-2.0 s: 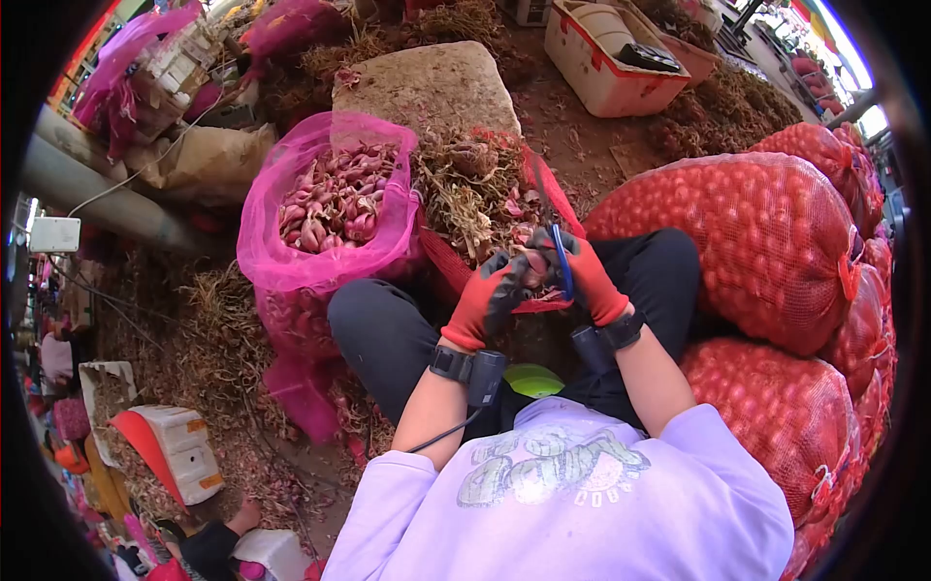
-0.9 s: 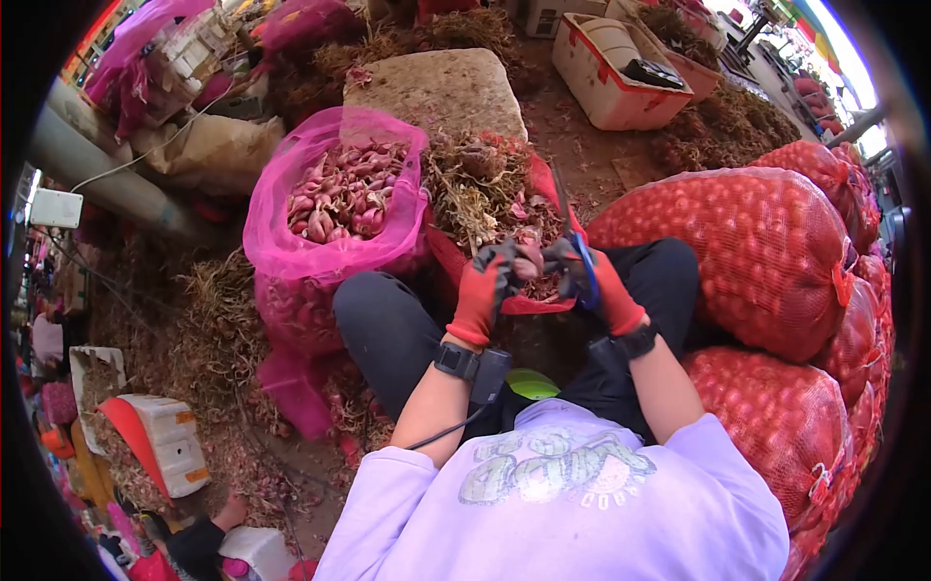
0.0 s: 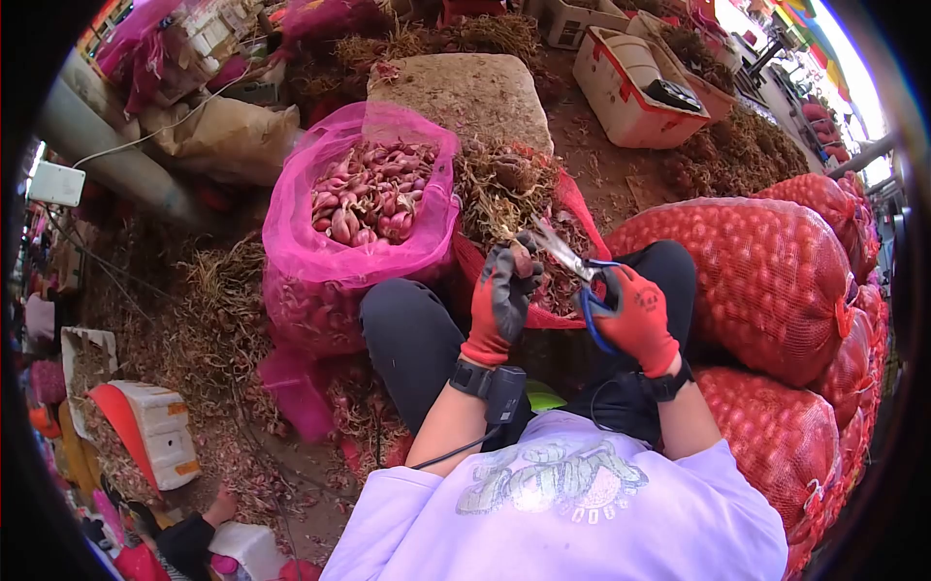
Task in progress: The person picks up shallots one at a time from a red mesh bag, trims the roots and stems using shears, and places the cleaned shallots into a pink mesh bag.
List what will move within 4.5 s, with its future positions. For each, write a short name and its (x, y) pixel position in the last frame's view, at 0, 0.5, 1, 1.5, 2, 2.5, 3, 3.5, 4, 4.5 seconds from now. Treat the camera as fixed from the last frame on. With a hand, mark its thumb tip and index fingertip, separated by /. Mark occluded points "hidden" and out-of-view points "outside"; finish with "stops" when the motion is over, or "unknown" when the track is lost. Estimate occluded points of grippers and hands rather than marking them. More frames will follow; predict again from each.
blue-handled shears: (585, 272) (581, 295) (575, 285) (589, 250) (563, 268) (553, 283) (579, 270) (589, 296) (611, 277) (563, 287)
pink shallot: (519, 260) (509, 259) (513, 256) (532, 265) (542, 288) (541, 295) (537, 283) (525, 270) (554, 294) (548, 299)
left hand: (503, 255)/(524, 247) (488, 250)/(510, 239) (501, 251)/(515, 260) (515, 251)/(544, 255) (529, 267)/(550, 281) (542, 279)/(551, 287) (518, 257)/(543, 282) (502, 252)/(535, 268) (546, 266)/(562, 291) (559, 297)/(568, 283)
right hand: (585, 302)/(602, 278) (584, 324)/(605, 300) (582, 315)/(604, 293) (592, 278)/(606, 256) (565, 291)/(564, 270) (561, 304)/(568, 280) (572, 292)/(585, 276) (591, 313)/(609, 301) (607, 291)/(614, 290) (576, 301)/(577, 286)

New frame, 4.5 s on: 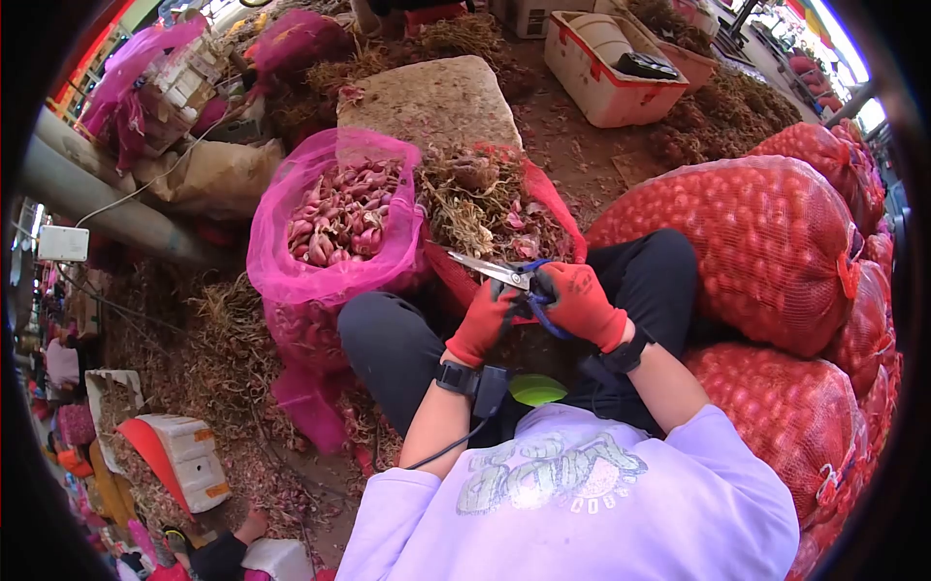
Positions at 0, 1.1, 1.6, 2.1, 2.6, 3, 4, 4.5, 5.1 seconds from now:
blue-handled shears: (521, 282) (547, 263) (546, 250) (583, 228) (580, 245) (575, 265) (561, 245) (538, 263) (520, 240)
pink shallot: (511, 295) (518, 280) (519, 270) (515, 267) hidden hidden hidden hidden hidden
bunch of shallots with dried stems: (461, 203) (461, 203) (461, 203) (461, 203) (461, 203) (465, 197) (492, 176) (470, 185) (470, 184)
left hand: (521, 292)/(530, 277) (511, 269)/(519, 261) (520, 278)/(524, 264) (496, 261)/(516, 263) (404, 234)/(423, 215) (481, 277)/(476, 246) (491, 195)/(491, 180) (489, 260)/(477, 238) (446, 215)/(444, 212)
right hand: (535, 295)/(535, 279) (531, 273)/(529, 266) (530, 263)/(524, 260) (564, 235)/(563, 226) (569, 250)/(554, 249) (567, 261)/(563, 264) (558, 260)/(562, 261) (539, 275)/(548, 275) (515, 246)/(536, 251)

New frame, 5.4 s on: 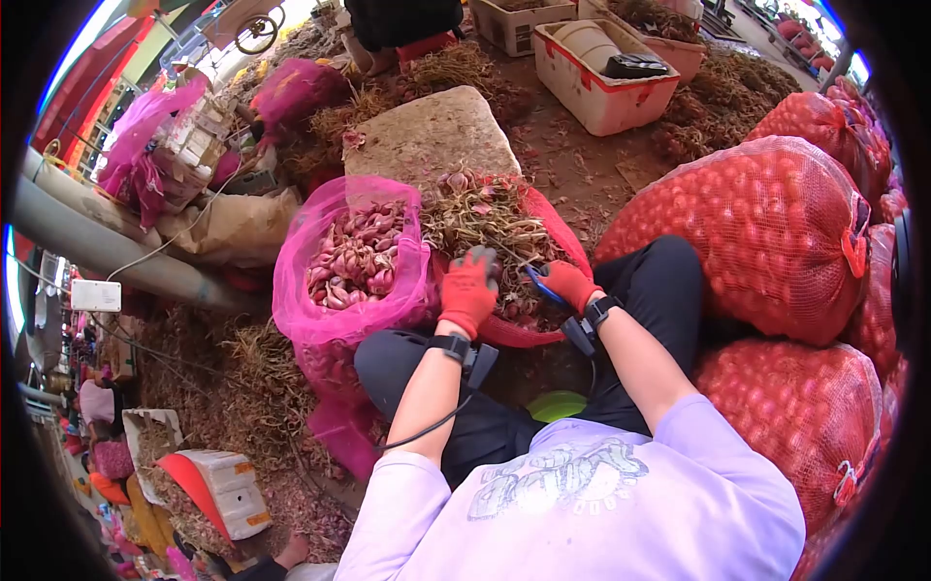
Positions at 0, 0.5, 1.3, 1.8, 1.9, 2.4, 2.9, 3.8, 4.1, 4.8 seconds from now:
blue-handled shears: (529, 272) (540, 269) (534, 294) (541, 298) (536, 298) (530, 282) (545, 299) (525, 295) (528, 294) (533, 289)
pink shallot: (487, 270) (454, 252) (476, 287) (471, 299) (470, 301) (475, 298) (464, 290) (451, 284) (454, 286) (460, 282)
left hand: (492, 276)/(491, 251) (452, 242)/(454, 232) (484, 286)/(474, 281) (483, 302)/(467, 291) (485, 304)/(470, 293) (481, 296)/(477, 291) (464, 290)/(448, 272) (456, 289)/(434, 272) (461, 289)/(439, 269) (471, 286)/(450, 268)
right hand: (524, 277)/(546, 278) (535, 274)/(540, 278) (529, 311)/(531, 303) (540, 308)/(537, 327) (534, 306)/(535, 330) (527, 290)/(526, 304) (545, 313)/(539, 321) (526, 315)/(527, 317) (527, 311)/(529, 320) (540, 309)/(560, 289)

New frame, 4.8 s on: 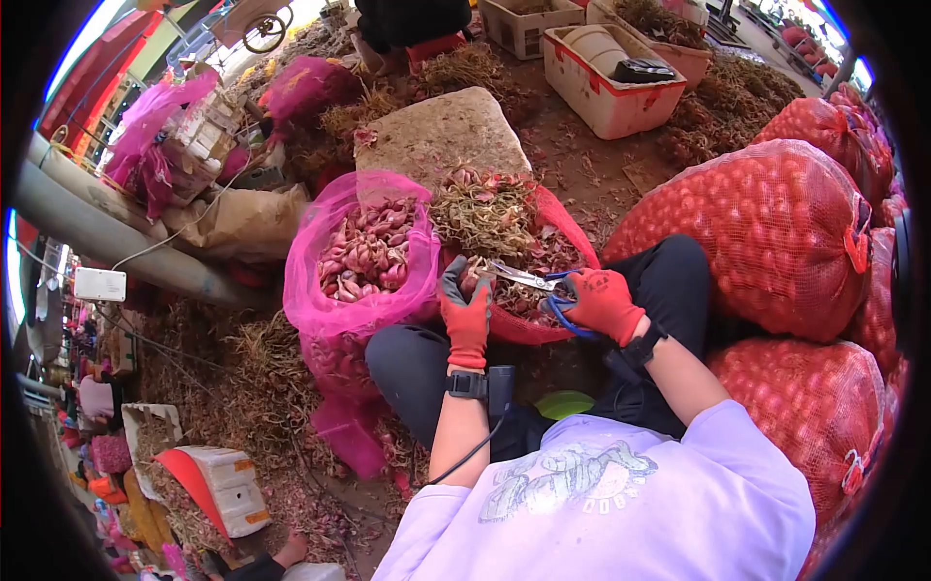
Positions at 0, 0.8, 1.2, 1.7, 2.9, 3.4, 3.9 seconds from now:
blue-handled shears: (547, 285) (553, 272) (562, 271) (587, 235) (558, 305) (559, 299) (571, 303)
pink shallot: (476, 276) (525, 285) (530, 296) (517, 281) (516, 286) (520, 291) (505, 286)
left hand: (485, 280)/(465, 262) (530, 288)/(536, 287) (520, 289)/(526, 283) (498, 270)/(518, 269) (509, 279)/(511, 274) (509, 280)/(516, 273) (498, 274)/(516, 277)
right hand: (554, 304)/(573, 285) (540, 287)/(541, 275) (550, 278)/(539, 278) (563, 241)/(559, 234) (557, 318)/(575, 312) (558, 321)/(574, 303) (566, 325)/(580, 310)

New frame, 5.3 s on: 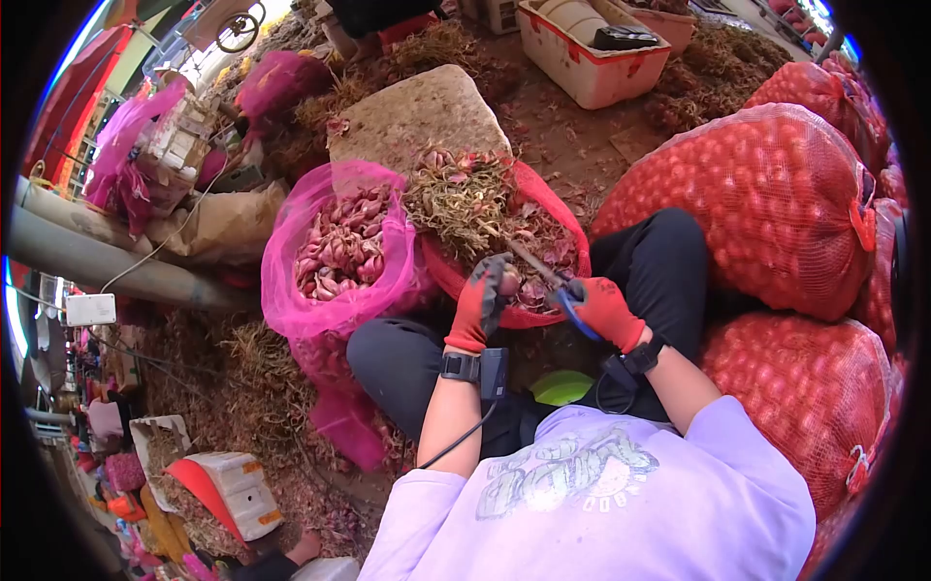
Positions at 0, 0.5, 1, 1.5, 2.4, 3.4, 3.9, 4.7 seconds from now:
blue-handled shears: (557, 282) (567, 249) (558, 258) (525, 254) (550, 253) (528, 289) (521, 288) (534, 287)
pink shallot: (505, 282) (528, 263) (522, 274) (513, 280) (513, 277) (494, 281) (512, 303) (519, 293)
left hand: (494, 258)/(509, 257) (520, 272)/(523, 250) (532, 283)/(519, 258) (532, 290)/(519, 272) (499, 266)/(512, 256) (483, 267)/(506, 261) (515, 294)/(520, 280) (524, 286)/(527, 278)
right hand: (554, 300)/(567, 301) (552, 266)/(537, 264) (548, 270)/(540, 270) (527, 269)/(537, 263) (533, 269)/(528, 264) (509, 299)/(505, 279) (529, 303)/(526, 285) (535, 311)/(540, 306)

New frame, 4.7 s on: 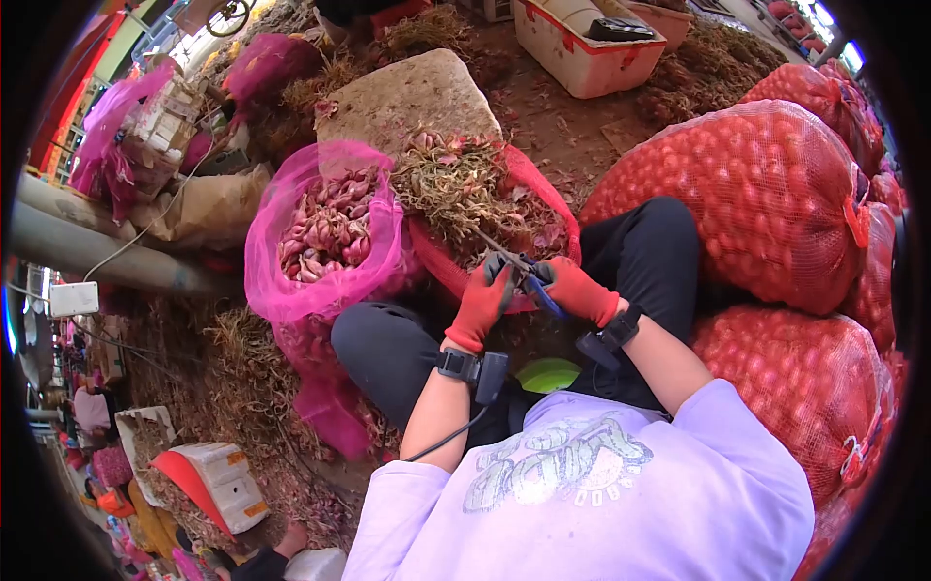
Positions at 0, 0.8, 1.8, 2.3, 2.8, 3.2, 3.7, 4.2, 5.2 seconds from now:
blue-handled shears: (525, 270) (513, 269) (540, 244) (520, 241) (522, 214) (496, 253) (543, 192) (573, 214) (535, 234)
pink shallot: (509, 276) (497, 278) (509, 261) (505, 264) (503, 258) (497, 270) (504, 244) hidden hidden
left hand: (515, 269)/(518, 261) (509, 273)/(515, 267) (506, 256)/(512, 244) (521, 281)/(518, 255) (507, 262)/(509, 255) (511, 279)/(513, 257) (494, 244)/(502, 234) (347, 239)/(368, 216) (509, 260)/(504, 237)
right hand: (526, 294)/(531, 290) (520, 286)/(519, 270) (526, 253)/(519, 254) (522, 257)/(523, 248) (523, 230)/(533, 219) (515, 260)/(509, 236) (535, 212)/(535, 193) (559, 223)/(554, 212) (528, 241)/(522, 239)

